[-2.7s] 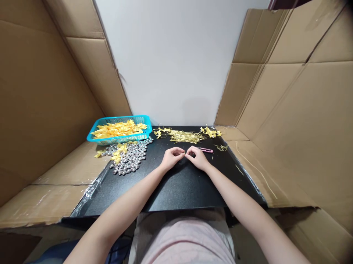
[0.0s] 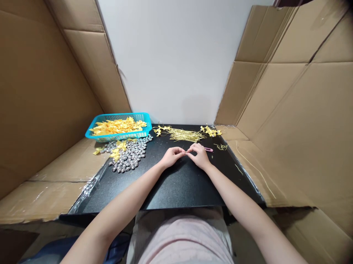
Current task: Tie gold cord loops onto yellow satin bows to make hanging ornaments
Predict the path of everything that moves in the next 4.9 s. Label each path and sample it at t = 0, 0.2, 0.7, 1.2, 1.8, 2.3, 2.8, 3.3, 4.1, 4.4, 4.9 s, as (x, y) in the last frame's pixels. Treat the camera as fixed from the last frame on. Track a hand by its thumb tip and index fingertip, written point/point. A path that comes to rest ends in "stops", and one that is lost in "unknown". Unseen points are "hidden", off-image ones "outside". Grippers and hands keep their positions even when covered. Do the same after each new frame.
right hand: (186, 152)/(187, 155) (186, 152)/(187, 155) (185, 151)/(185, 154) (187, 149)/(187, 152) (187, 149)/(188, 153) (186, 152)/(186, 155) (183, 150)/(183, 147) unknown

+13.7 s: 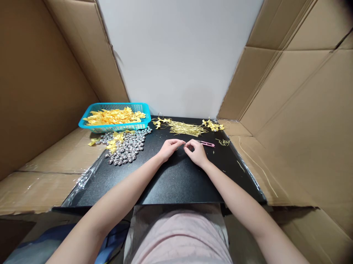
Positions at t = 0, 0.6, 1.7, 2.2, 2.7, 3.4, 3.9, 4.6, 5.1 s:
left hand: (183, 141)/(184, 143) (187, 147)/(184, 150) (184, 143)/(184, 143) stops

